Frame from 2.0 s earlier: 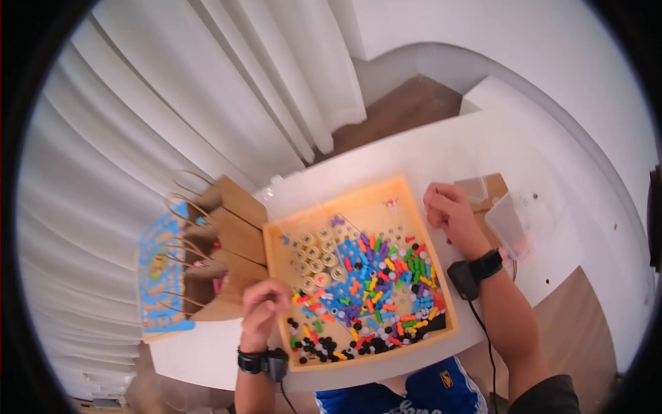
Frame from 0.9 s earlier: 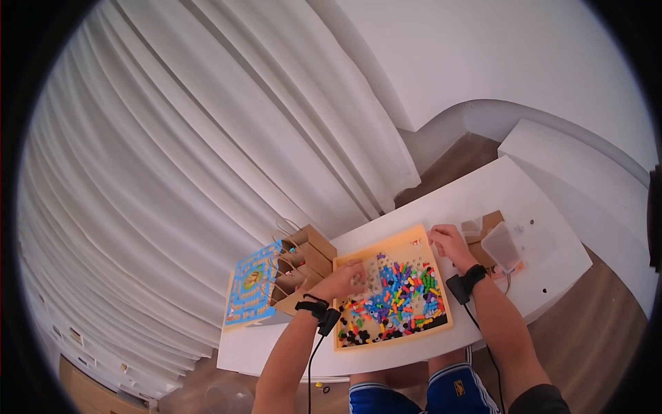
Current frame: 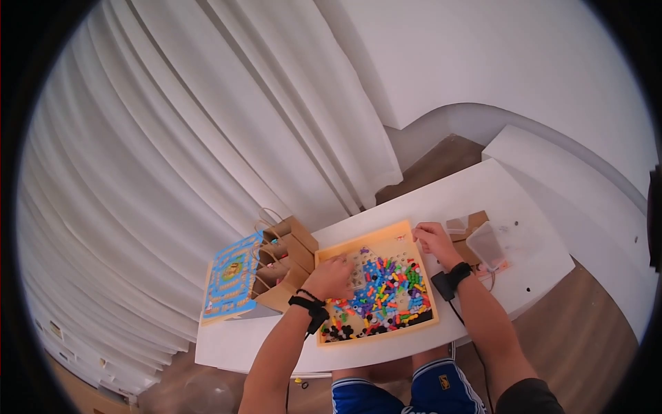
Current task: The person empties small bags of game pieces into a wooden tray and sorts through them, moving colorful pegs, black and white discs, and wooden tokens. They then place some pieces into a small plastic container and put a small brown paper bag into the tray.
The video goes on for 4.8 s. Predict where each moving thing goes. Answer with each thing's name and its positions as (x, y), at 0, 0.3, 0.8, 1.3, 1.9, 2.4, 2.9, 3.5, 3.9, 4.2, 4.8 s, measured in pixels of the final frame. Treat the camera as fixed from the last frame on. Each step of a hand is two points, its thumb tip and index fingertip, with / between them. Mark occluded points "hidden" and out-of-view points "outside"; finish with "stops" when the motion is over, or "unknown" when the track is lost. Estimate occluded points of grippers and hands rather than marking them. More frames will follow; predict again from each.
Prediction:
clear plastic box of wooden tokens: (348, 271) (349, 271) (359, 263) (420, 258) (441, 264) (413, 249) (401, 198) (398, 220) stops
clear plastic box with hinged lid: (486, 244) (486, 244) (486, 244) (486, 244) (486, 244) (486, 244) (486, 244) (486, 244) (486, 244) (484, 245) (465, 234)
left hand: (348, 288)/(348, 271) (349, 288)/(347, 270) (356, 284)/(345, 266) (378, 270)/(368, 257) (325, 270)/(327, 274) (326, 282)/(327, 282) (324, 283)/(324, 283) stops
right hand: (414, 230)/(417, 241) (413, 231)/(416, 242) (410, 233)/(412, 242) (427, 258)/(442, 247) (454, 261)/(467, 257) (435, 235)/(445, 234) (412, 186)/(416, 175) (434, 190)/(431, 184) (485, 230)/(492, 219) (477, 268)/(488, 230) (452, 268)/(451, 217)

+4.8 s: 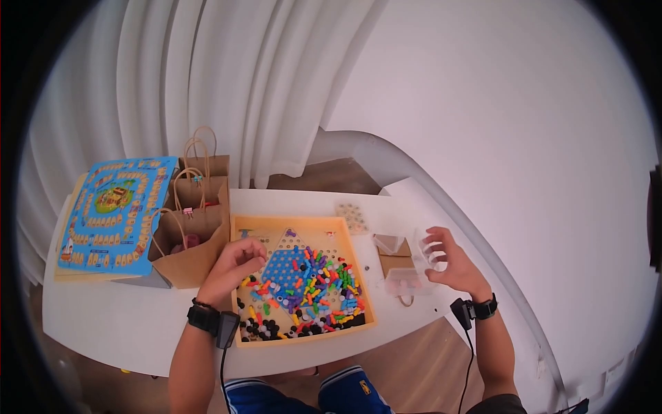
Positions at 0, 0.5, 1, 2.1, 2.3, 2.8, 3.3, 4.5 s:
clear plastic box with hinged lid: (427, 252) (313, 244) (271, 227) (287, 245) (286, 245) (279, 250) stops
right hand: (424, 276)/(428, 234) (335, 199)/(326, 200) (275, 212)/(278, 213) (294, 216)/(302, 208) (302, 202)/(320, 203) (281, 252)/(278, 221) (289, 265)/(282, 226) (371, 226)/(368, 235)

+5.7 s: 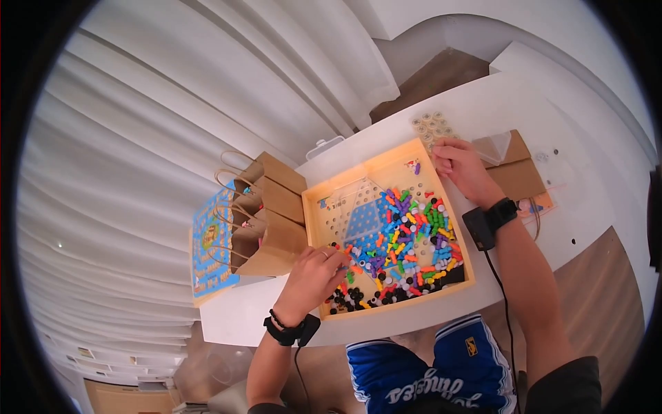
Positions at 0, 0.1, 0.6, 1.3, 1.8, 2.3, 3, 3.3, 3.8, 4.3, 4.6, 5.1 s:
left hand: (343, 270)/(344, 264) (353, 262)/(352, 256) (364, 262)/(365, 253) (380, 262)/(384, 252) (395, 283)/(400, 272) (412, 270)/(415, 258) (370, 225)/(372, 214) (391, 232)/(396, 220) (396, 228)/(400, 219) (402, 226)/(405, 219) (396, 221)/(398, 214) (374, 210)/(379, 201)

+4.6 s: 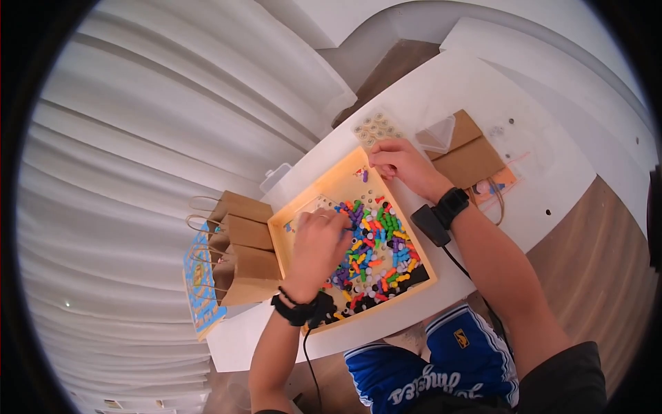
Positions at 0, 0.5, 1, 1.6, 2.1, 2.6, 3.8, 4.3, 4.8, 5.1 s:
left hand: (348, 234)/(347, 227) (326, 227)/(328, 218) (341, 221)/(340, 213) (336, 208)/(336, 203) (326, 212)/(329, 205) (331, 216)/(334, 209) (285, 257)/(288, 263) (282, 266)/(285, 274) stops
right hand: (372, 158)/(375, 166) (372, 159)/(376, 168) (372, 158)/(376, 166) (372, 159)/(375, 167) (372, 160)/(375, 167) (371, 159)/(374, 167) (368, 168)/(371, 173) (381, 246)/(370, 243) (362, 268)/(351, 263) (359, 266)/(351, 260)

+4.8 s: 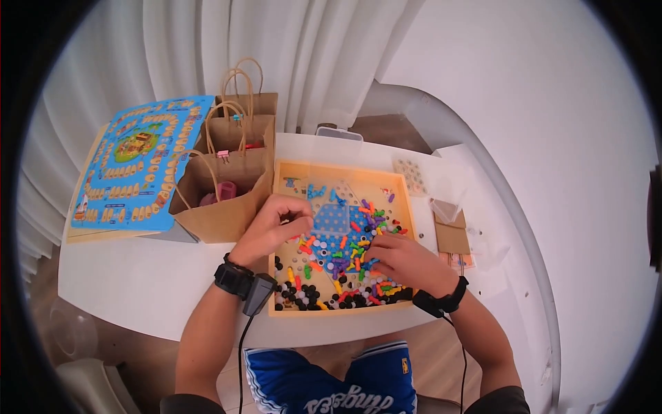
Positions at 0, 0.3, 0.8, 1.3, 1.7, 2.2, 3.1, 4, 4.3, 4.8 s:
right hand: (377, 267)/(370, 259) (376, 265)/(370, 256) (359, 220)/(353, 211) (365, 274)/(363, 265) (388, 255)/(384, 248) (393, 251)/(386, 246) (406, 263)/(401, 258) (394, 281)/(393, 272) (374, 242)/(374, 233) (386, 265)/(382, 259)

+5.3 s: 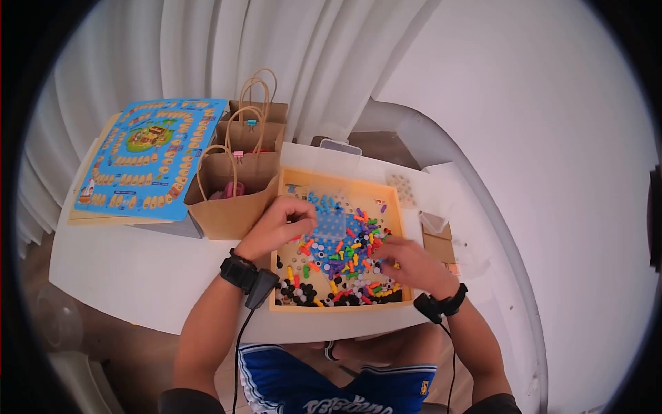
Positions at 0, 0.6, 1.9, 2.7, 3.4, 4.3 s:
right hand: (383, 265)/(377, 258) (400, 254)/(397, 251) (354, 212)/(347, 201) (362, 246)/(355, 241) (356, 272)/(351, 267) (357, 261)/(359, 255)

